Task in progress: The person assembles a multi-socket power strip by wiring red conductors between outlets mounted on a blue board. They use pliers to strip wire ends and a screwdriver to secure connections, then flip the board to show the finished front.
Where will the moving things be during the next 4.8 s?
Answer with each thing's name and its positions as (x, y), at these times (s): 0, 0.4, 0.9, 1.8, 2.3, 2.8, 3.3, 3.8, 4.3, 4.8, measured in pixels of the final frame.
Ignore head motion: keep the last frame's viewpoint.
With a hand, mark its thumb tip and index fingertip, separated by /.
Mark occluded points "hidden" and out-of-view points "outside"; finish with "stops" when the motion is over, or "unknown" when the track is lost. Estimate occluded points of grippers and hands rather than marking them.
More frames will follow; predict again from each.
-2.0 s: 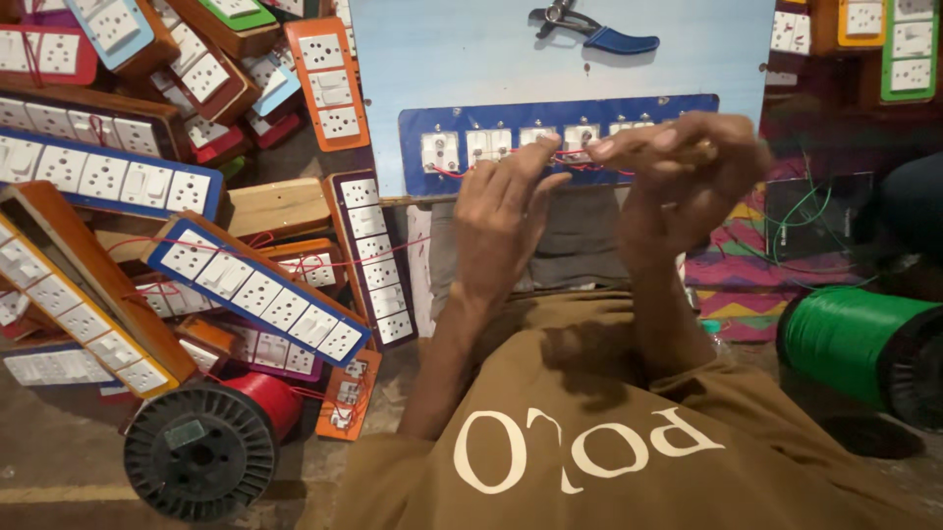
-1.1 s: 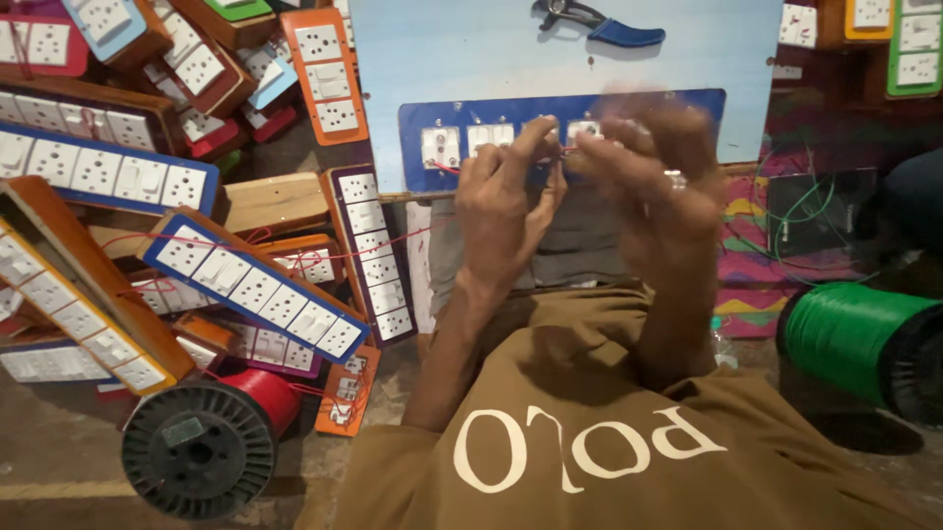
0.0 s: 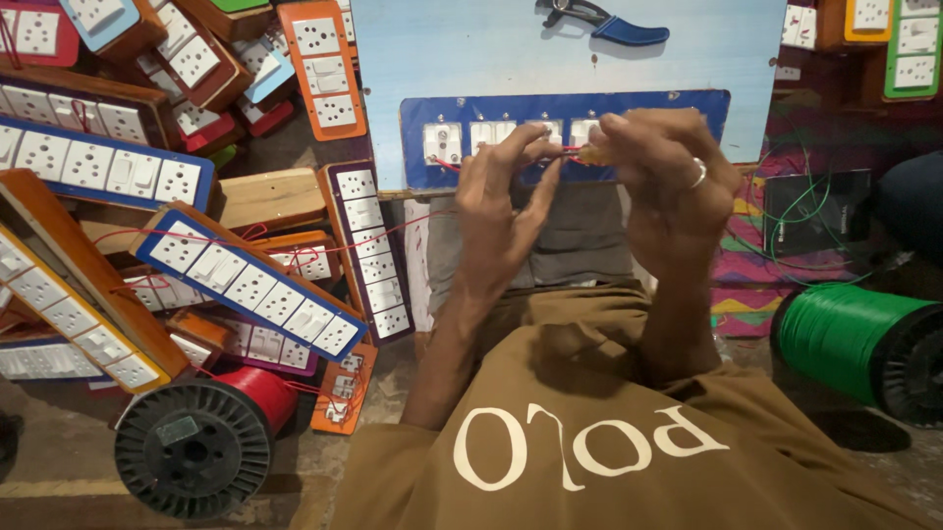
yellow-handled screwdriver: (595, 153) (584, 185) (531, 88) (531, 88) (531, 88) (531, 88) (531, 88) (531, 88) (538, 89) (494, 116)
blue-handled wire stripper pliers: (597, 19) (597, 19) (565, 8) (476, 211) (515, 233) (566, 229) (610, 210) (655, 180) (563, 10) (563, 10)
left hand: (560, 164)/(537, 123) (557, 167)/(543, 128) (439, 174)/(427, 153) (453, 174)/(416, 153) (473, 224)/(461, 208) (477, 188)/(449, 200) (560, 182)/(531, 158) (591, 197)/(531, 160) (469, 164)/(439, 146) (472, 159)/(435, 152)
right hand: (612, 141)/(612, 120) (586, 203)/(627, 173) (576, 33)/outside (468, 230)/(452, 215) (507, 236)/(522, 209) (543, 223)/(560, 189) (601, 211)/(609, 158) (608, 174)/(640, 134) (577, 91)/(584, 77) (481, 109)/(483, 74)

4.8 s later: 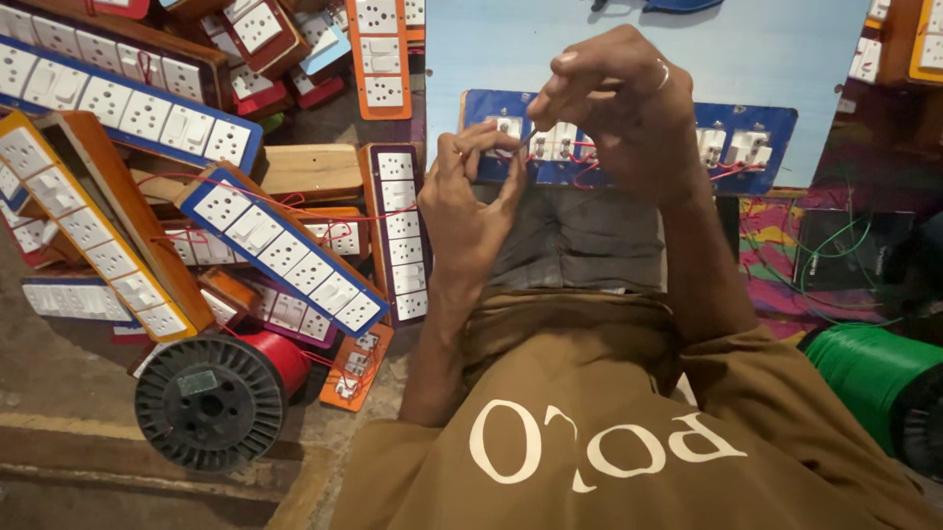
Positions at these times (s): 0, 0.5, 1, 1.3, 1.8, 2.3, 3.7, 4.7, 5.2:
yellow-handled screwdriver: (567, 106) (627, 116) (688, 127) (594, 186) (576, 194) (575, 182) (576, 178) (573, 177) (679, 97)
long red wire: (395, 213) (395, 213) (395, 213) (422, 195) (467, 172) (493, 151) (498, 148) (506, 146) (414, 221)
left hand: (526, 150)/(493, 140) (516, 160)/(494, 137) (534, 116)/(484, 130) (475, 163)/(468, 163) (483, 161)/(472, 137) (479, 175)/(485, 147) (490, 163)/(490, 142) (494, 162)/(506, 129) (518, 160)/(525, 139)
right hand: (550, 99)/(562, 63) (530, 209)/(503, 200) (619, 189)/(624, 132) (546, 167)/(555, 155) (529, 168)/(538, 154) (529, 154)/(539, 133) (529, 151)/(540, 133) (532, 153)/(540, 134) (617, 116)/(650, 49)

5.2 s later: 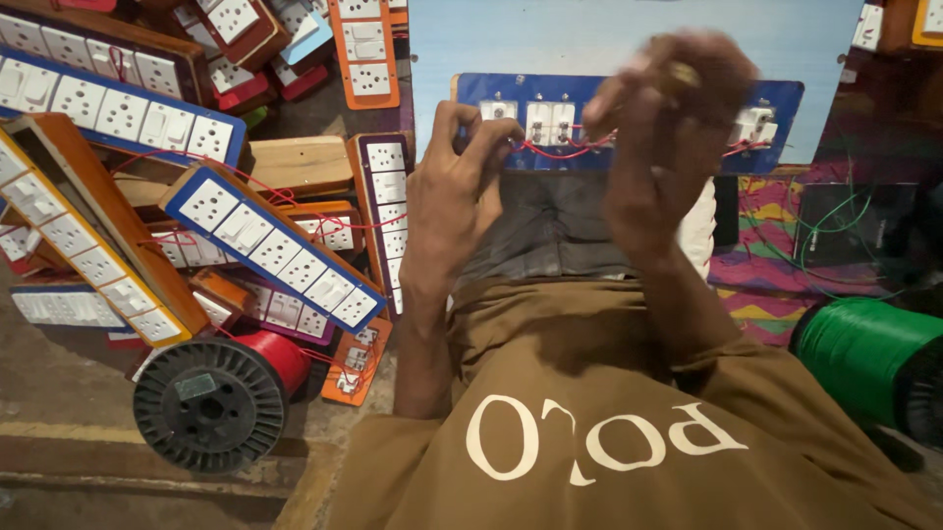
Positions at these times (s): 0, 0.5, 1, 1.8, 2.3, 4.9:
yellow-handled screwdriver: (675, 81) hidden hidden hidden hidden (603, 26)
long red wire: (401, 219) (399, 215) (397, 218) (395, 220) (392, 221) outside
left hand: (509, 150)/(515, 129) (517, 144)/(508, 124) (498, 154)/(501, 123) (497, 156)/(500, 131) (527, 159)/(495, 125) (621, 180)/(628, 108)
right hand: (609, 103)/(643, 29) (557, 146)/(559, 130) (505, 172)/(502, 143) (530, 160)/(523, 114) (532, 163)/(512, 140) outside

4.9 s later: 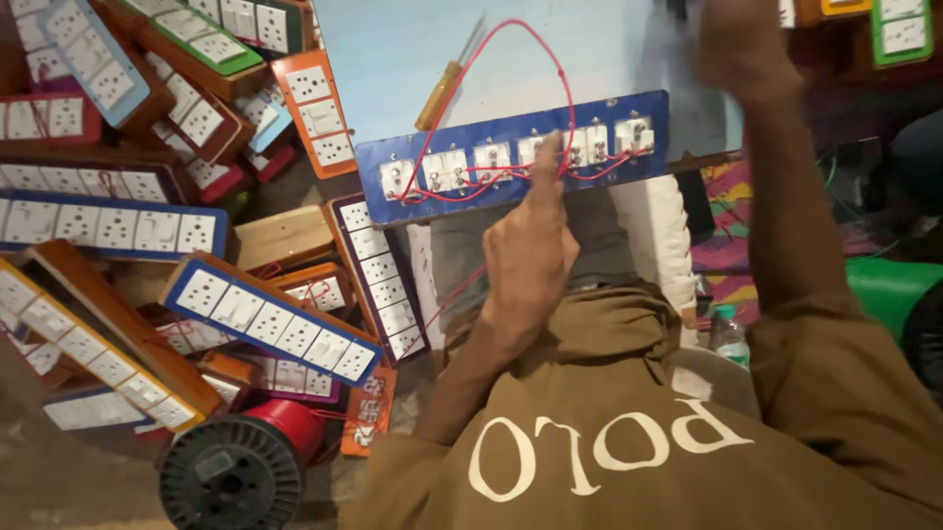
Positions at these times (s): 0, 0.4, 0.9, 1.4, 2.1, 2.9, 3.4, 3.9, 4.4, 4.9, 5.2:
yellow-handled screwdriver: (446, 81) (446, 81) (446, 81) (446, 81) (446, 81) (611, 25) (596, 38) (596, 43) (721, 80) (627, 139) (618, 147)
blue-handled wire stripper pliers: hidden hidden (610, 258) (607, 214) (492, 48) (471, 3) stops
long red wire: (513, 24) (615, 46) (551, 30) (420, 54) (390, 27) (480, 20) (467, 26) (446, 31) (462, 39) (464, 28) (465, 30)
left hand: (560, 198)/(548, 134) (573, 212)/(566, 203) (570, 204)/(589, 187) (555, 208)/(574, 166) (505, 167)/(496, 169) (539, 180)/(553, 151) (544, 184)/(555, 150) (566, 158)/(572, 96) (589, 162)/(574, 122) (585, 154)/(579, 141) (582, 154)/(579, 138)
right hand: outside/(649, 8) (687, 238)/(606, 211) (676, 263)/(599, 227) (671, 231)/(600, 162) (481, 67)/(498, 18) (632, 19)/(623, 23) (618, 37)/(610, 25) (615, 36)/(607, 30) (697, 95)/(765, 63) (620, 139)/(653, 116) (615, 155)/(638, 134)

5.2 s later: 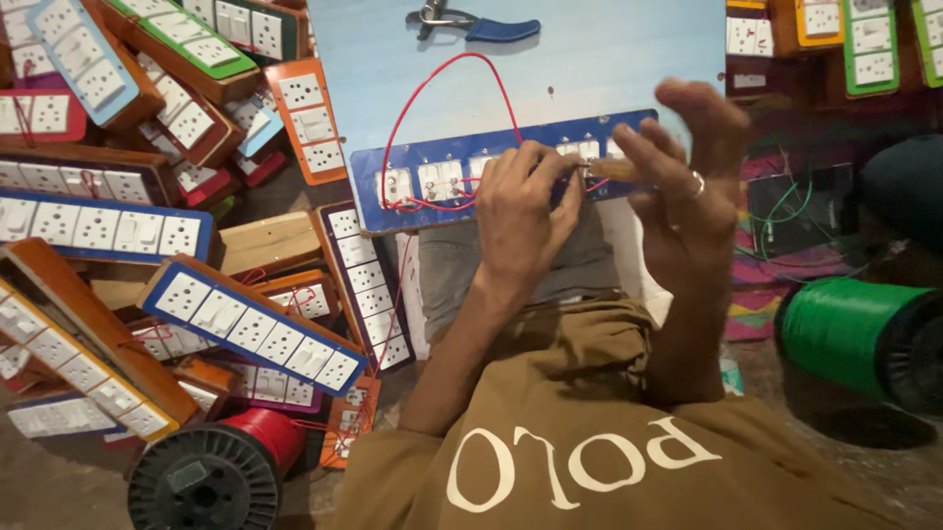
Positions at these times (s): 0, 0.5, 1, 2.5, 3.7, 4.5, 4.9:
blue socket panel: (507, 169) (507, 169) (507, 169) (420, 419) (596, 119) (583, 114) (576, 116)
yellow-handled screwdriver: (611, 169) (610, 171) (598, 68) (541, 106) stops
long red wire: (469, 56) (467, 55) (469, 50) (438, 492) (522, 162) (508, 149) (500, 152)
left hand: (579, 175)/(575, 160) (580, 177)/(575, 162) (581, 188)/(568, 158) (317, 464)/(555, 334) (528, 189)/(531, 177) (496, 185)/(489, 176) (500, 180)/(491, 169)
right hand: (610, 176)/(631, 157) (621, 177)/(618, 155) (607, 84)/(654, 60) (674, 411)/(675, 360) (650, 211)/(692, 137) (626, 207)/(647, 131) (628, 201)/(645, 129)

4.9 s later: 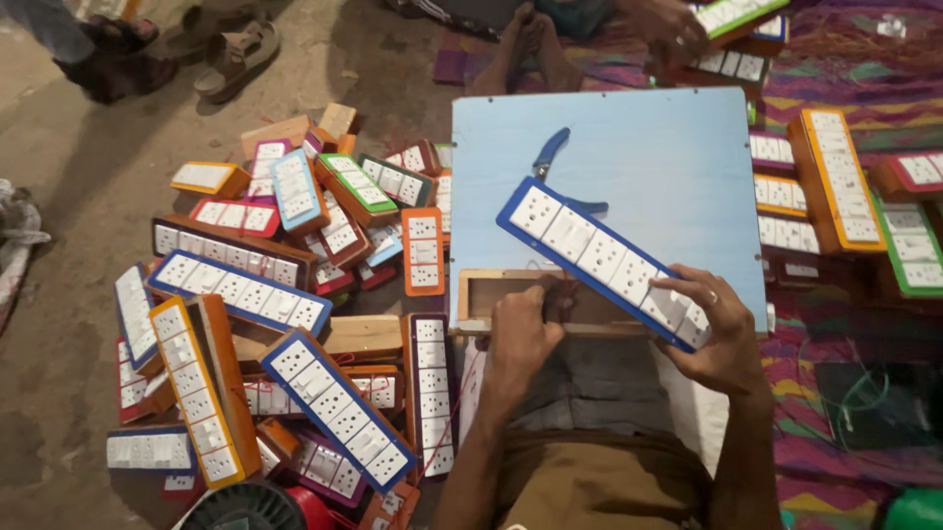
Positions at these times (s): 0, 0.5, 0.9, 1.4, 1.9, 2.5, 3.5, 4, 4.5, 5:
blue socket panel: (607, 265) (602, 263) (599, 269) (581, 295) (590, 293) (604, 277) (532, 289) (237, 422) (220, 424) (273, 393)
wooden box base: (567, 303) (567, 303) (567, 303) (567, 303) (567, 303) (584, 285) (531, 273) (250, 410) (243, 405) (294, 384)
blue-handled wire stripper pliers: (551, 169) (551, 169) (551, 169) (551, 169) (551, 169) (551, 169) (558, 193) (661, 195) (657, 236) (647, 256)
long red wire: (557, 294) (569, 306) (570, 318) (572, 348) (589, 356) (579, 350) hidden hidden hidden hidden
left hand: (555, 312)/(549, 304) (562, 311)/(557, 303) (564, 339)/(550, 338) (571, 360)/(565, 356) (588, 327)/(571, 307) (606, 312)/(566, 258) (519, 333)/(478, 278) (288, 392)/(221, 405) (259, 419)/(181, 445) (425, 308)/(391, 294)
right hand: (652, 336)/(659, 282) (650, 327)/(652, 280) (652, 334)/(652, 283) (642, 350)/(618, 292) (630, 339)/(637, 284) (713, 270)/(681, 263) (560, 228)/(547, 181) (663, 188)/(652, 169) (689, 228)/(683, 210) (680, 251)/(672, 237)

